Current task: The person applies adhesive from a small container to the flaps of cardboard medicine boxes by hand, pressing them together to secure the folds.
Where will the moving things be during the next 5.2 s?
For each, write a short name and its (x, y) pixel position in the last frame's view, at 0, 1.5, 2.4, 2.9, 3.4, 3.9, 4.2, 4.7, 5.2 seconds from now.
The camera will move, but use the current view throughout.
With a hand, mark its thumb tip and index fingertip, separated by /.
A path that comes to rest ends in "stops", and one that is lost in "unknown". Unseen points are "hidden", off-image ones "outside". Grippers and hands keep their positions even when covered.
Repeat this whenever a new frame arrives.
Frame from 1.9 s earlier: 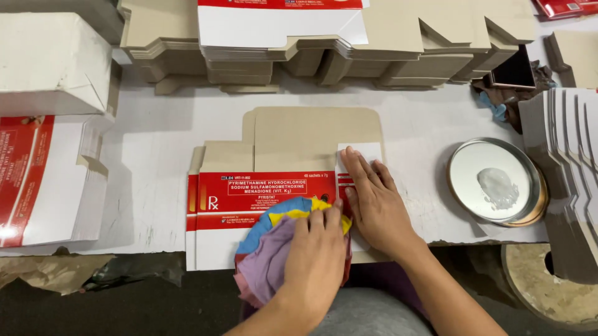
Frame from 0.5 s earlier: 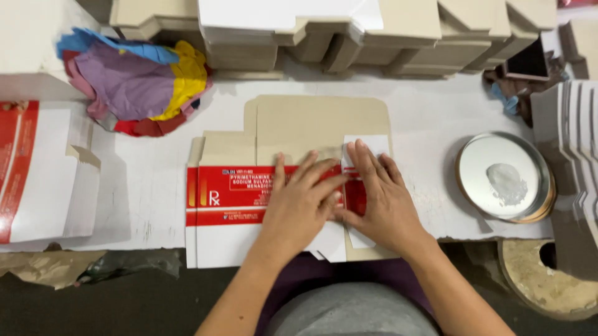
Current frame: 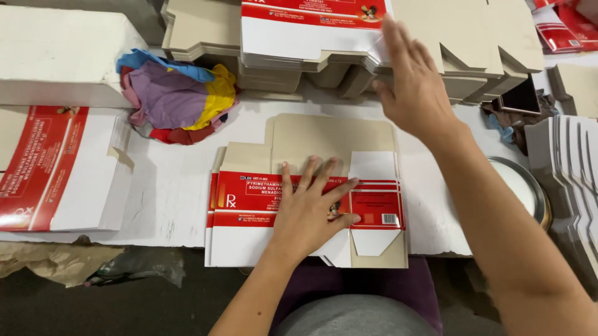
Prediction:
red and white flat medicine carton: (360, 23) (323, 185) (328, 182) (331, 183) (330, 188) (329, 186) (328, 188) (326, 187) (323, 185)
left hand: (361, 221)/(355, 182) (211, 153)/(214, 136) (274, 177)/(262, 157) (303, 178)/(308, 155) (337, 180)/(328, 164) (338, 178)/(328, 161) (340, 179)/(328, 164) stops
right hand: (373, 90)/(399, 21) (336, 226)/(364, 152) (335, 232)/(362, 150) (335, 230)/(362, 152) (468, 221)/(503, 194) (472, 227)/(497, 201) (470, 228)/(488, 216) (367, 198)/(364, 174) (367, 197)/(355, 179)

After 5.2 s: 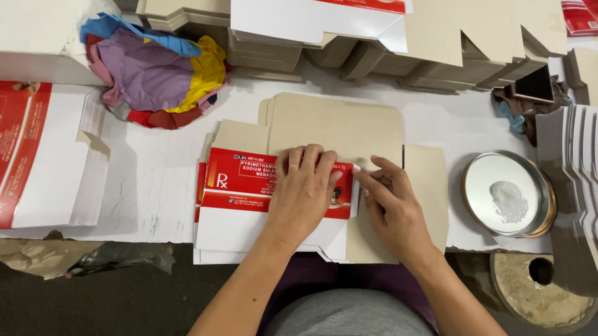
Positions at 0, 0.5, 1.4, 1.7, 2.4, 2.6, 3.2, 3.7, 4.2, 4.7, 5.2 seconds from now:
red and white flat medicine carton: (322, 179) (326, 181) (323, 180) (325, 179) (322, 178) (323, 179) (326, 177) (305, 185) (302, 179) stops
left hand: (339, 175)/(332, 157) (341, 174)/(333, 158) (335, 173)/(326, 159) (337, 174)/(331, 160) (335, 173)/(329, 162) (336, 175)/(329, 163) (335, 176)/(328, 162) (332, 175)/(327, 165) (330, 173)/(326, 161) (329, 168)/(323, 157) (278, 169)/(255, 154)
right hand: (369, 192)/(356, 173) (380, 234)/(354, 213) (401, 218)/(422, 185) (415, 213)/(447, 182) (414, 201)/(434, 179) (414, 200)/(434, 179) (422, 219)/(457, 191) (399, 210)/(446, 163) (345, 201)/(361, 153) (329, 229)/(365, 151) (329, 224)/(362, 152)

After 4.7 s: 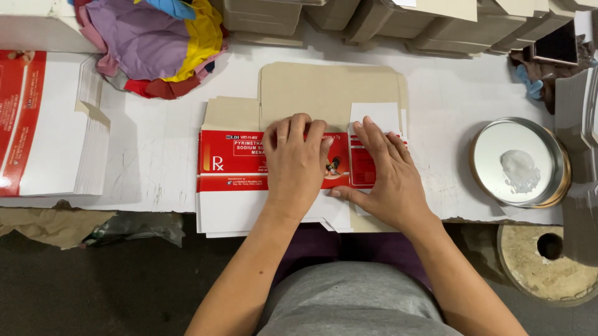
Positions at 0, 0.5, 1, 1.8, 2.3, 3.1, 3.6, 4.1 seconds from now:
multicolored cloth bundle: (151, 43) (151, 43) (151, 43) (151, 43) (150, 35) (288, 199) (171, 86) (169, 94)
left hand: (330, 139)/(323, 128) (276, 141)/(252, 126) (277, 143)/(253, 126) (277, 142)/(247, 110) (180, 77)/(171, 51) (339, 218)/(338, 171) (240, 135)/(249, 99) (347, 182)/(343, 145)
right hand: (330, 201)/(367, 119) (330, 197)/(363, 121) (330, 198)/(361, 121) (331, 197)/(361, 124) (360, 165)/(362, 126) (362, 166)/(364, 127) (330, 191)/(364, 122) (331, 202)/(361, 131)

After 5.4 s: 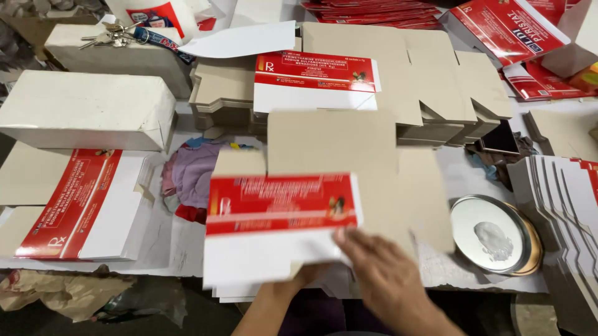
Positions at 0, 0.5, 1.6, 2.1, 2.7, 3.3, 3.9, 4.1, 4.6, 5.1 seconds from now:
red and white flat medicine carton: (329, 198) (314, 225) (319, 233) (320, 227) (326, 225) (328, 228) (325, 230) stops
left hand: (338, 242)/(331, 226) (252, 221)/(253, 207) (313, 225)/(309, 210) (330, 219)/(315, 208) (335, 219)/(323, 210) (333, 219)/(323, 211) stops
right hand: (356, 258)/(344, 235) (337, 243)/(349, 201) (349, 242)/(352, 208) (328, 271)/(351, 204) (332, 268)/(357, 203) (331, 268)/(354, 208) stops

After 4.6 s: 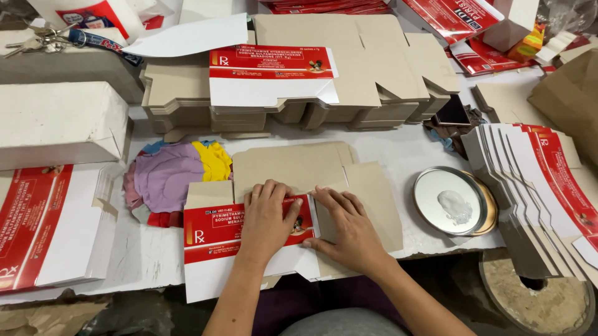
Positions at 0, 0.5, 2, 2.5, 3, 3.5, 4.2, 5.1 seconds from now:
right hand: (304, 247)/(318, 189) (305, 249)/(318, 192) (370, 222)/(379, 182) (438, 242)/(456, 210) (434, 238)/(450, 219) (392, 234)/(403, 215) (327, 217)/(315, 200) (340, 252)/(317, 230)

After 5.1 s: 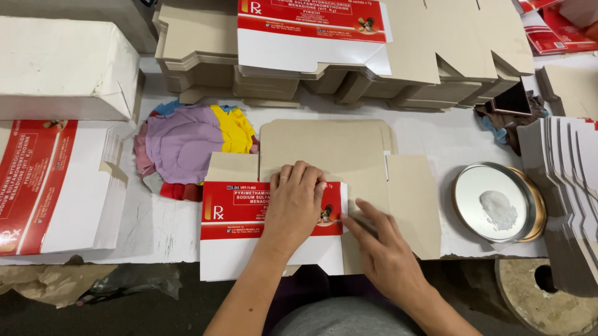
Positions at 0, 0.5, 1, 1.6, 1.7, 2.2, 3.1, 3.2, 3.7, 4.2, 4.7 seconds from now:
right hand: (366, 239)/(344, 214) (349, 216)/(345, 187) (340, 218)/(342, 185) (346, 264)/(346, 231) (346, 264)/(347, 233) (347, 255)/(349, 227) (256, 39)/outside (245, 18)/outside (258, 57)/outside (347, 175)/(358, 131) (327, 159)/(335, 108)

